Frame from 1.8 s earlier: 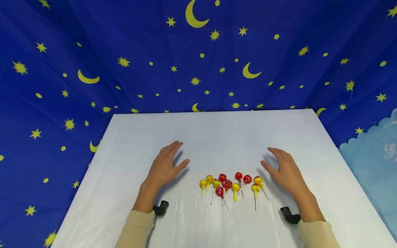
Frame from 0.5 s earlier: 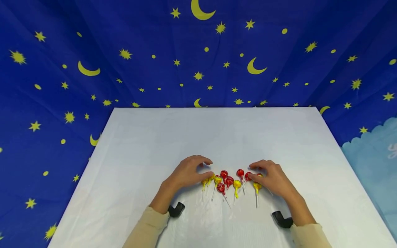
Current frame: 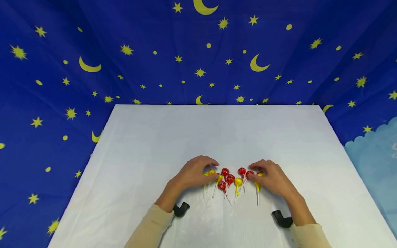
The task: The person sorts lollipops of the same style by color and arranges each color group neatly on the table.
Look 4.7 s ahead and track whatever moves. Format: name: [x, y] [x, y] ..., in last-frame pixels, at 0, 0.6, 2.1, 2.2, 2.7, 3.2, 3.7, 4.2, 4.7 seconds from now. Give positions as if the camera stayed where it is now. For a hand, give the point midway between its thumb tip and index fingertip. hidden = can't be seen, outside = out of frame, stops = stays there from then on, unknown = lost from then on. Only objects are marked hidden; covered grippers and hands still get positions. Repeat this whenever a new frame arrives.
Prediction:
red lollipop: [222, 186] [222, 186] [224, 187] [224, 185] [224, 179] [223, 173] [219, 159] [218, 149] [218, 140]
left hand: [217, 173] [222, 182] [224, 187] [224, 186] [224, 179] [222, 174] [219, 160] [217, 149] [217, 140]

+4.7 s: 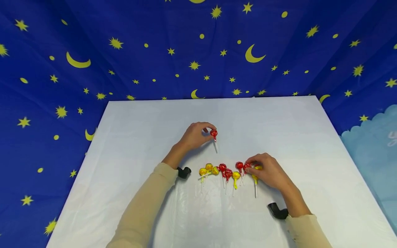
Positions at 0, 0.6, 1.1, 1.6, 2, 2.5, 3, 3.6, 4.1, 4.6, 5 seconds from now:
red lollipop: [214, 134] [213, 124] [213, 117] [217, 115] stops
left hand: [213, 134] [212, 124] [213, 117] [216, 115] [216, 114] [214, 114] [217, 115] [215, 126] [219, 144] [222, 155] [225, 165]

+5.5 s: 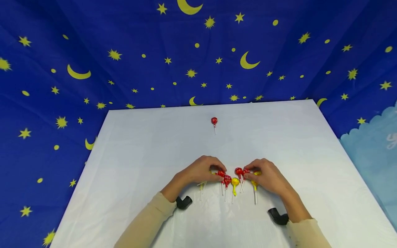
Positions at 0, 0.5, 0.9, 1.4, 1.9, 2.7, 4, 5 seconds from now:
red lollipop: [246, 172] [246, 171] [246, 172] [247, 172] [246, 168] [243, 155] [232, 132] [224, 125]
right hand: [243, 173] [243, 173] [243, 173] [244, 172] [243, 168] [241, 153] [229, 131] [223, 123]

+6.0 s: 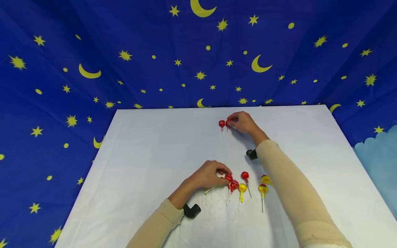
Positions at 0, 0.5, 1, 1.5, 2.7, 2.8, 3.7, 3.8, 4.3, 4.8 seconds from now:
red lollipop: [228, 178] [228, 178] [229, 178] [229, 178] [228, 178] [228, 178] [228, 178] [228, 178] [228, 177] [227, 169]
left hand: [229, 180] [229, 179] [229, 180] [229, 179] [229, 179] [229, 179] [229, 180] [229, 179] [229, 178] [227, 169]
right hand: [227, 122] [227, 121] [236, 118] [240, 123] [244, 158] [244, 162] [242, 177] stops

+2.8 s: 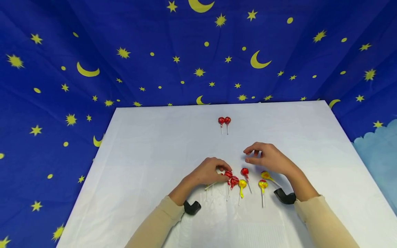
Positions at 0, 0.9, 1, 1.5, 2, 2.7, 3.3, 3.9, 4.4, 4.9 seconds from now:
red lollipop: [228, 174] [228, 174] [228, 174] [228, 174] [227, 165] [219, 142] [216, 132] [215, 126] [214, 123] [214, 121]
left hand: [229, 176] [229, 176] [229, 175] [229, 174] [227, 165] [219, 143] [216, 132] [215, 126] [214, 122] [213, 119]
right hand: [243, 158] [242, 173] stops

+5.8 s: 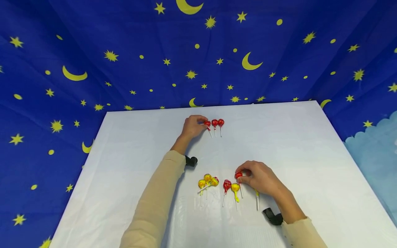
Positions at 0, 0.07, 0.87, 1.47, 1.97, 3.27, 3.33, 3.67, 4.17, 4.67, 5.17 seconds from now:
red lollipop: [238, 176] [238, 176] [239, 175] [238, 176] [238, 176] [238, 176] [238, 176] [238, 176] [238, 176] [241, 168] [244, 152]
left hand: [206, 123] [206, 123] [201, 124] [206, 133] [212, 147] [228, 183] stops
right hand: [236, 178] [236, 178] [236, 178] [236, 178] [236, 178] [236, 178] [236, 178] [236, 178] [236, 177] [239, 169] [241, 153]

